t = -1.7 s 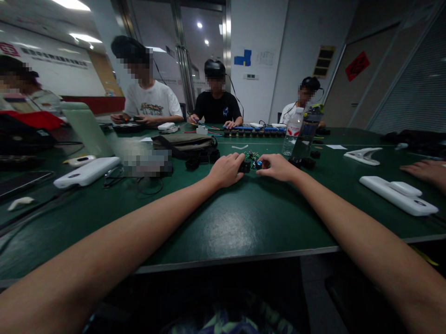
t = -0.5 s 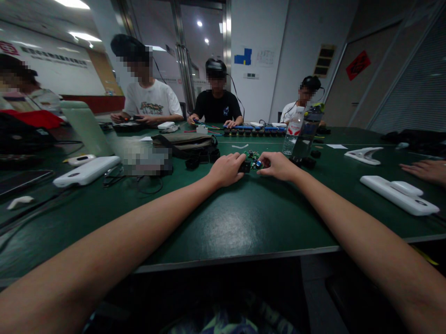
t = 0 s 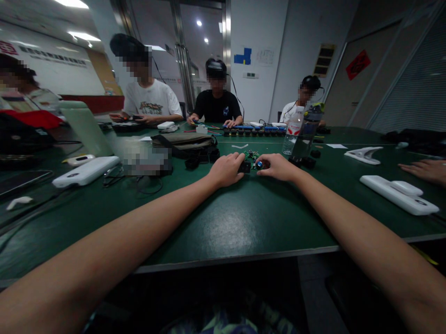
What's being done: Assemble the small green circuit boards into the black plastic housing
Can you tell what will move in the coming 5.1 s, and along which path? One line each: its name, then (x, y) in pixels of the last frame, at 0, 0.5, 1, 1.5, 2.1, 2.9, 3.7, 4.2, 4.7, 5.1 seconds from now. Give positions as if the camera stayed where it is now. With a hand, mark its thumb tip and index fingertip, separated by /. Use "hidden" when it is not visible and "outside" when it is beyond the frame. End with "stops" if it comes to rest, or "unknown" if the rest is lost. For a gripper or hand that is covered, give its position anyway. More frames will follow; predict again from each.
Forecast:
left hand: (242, 173)/(243, 162) (241, 172)/(242, 162) (241, 172)/(243, 160) (242, 171)/(243, 159) (243, 171)/(243, 161) (243, 172)/(243, 163) (251, 177)/(251, 168) stops

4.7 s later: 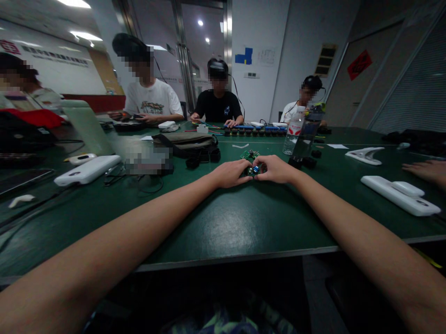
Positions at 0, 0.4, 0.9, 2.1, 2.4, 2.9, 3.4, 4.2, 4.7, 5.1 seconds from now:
left hand: (251, 179)/(252, 169) (251, 179)/(250, 170) (252, 181)/(248, 172) (252, 175)/(248, 169) (251, 174)/(249, 169) (251, 174)/(249, 169) (250, 175)/(247, 168) (245, 174)/(247, 170) stops
right hand: (255, 178)/(252, 170) (254, 178)/(252, 171) (255, 179)/(252, 172) (254, 176)/(251, 172) (254, 175)/(249, 171) (254, 173)/(249, 170) (255, 173)/(250, 167) (257, 172)/(252, 167) stops

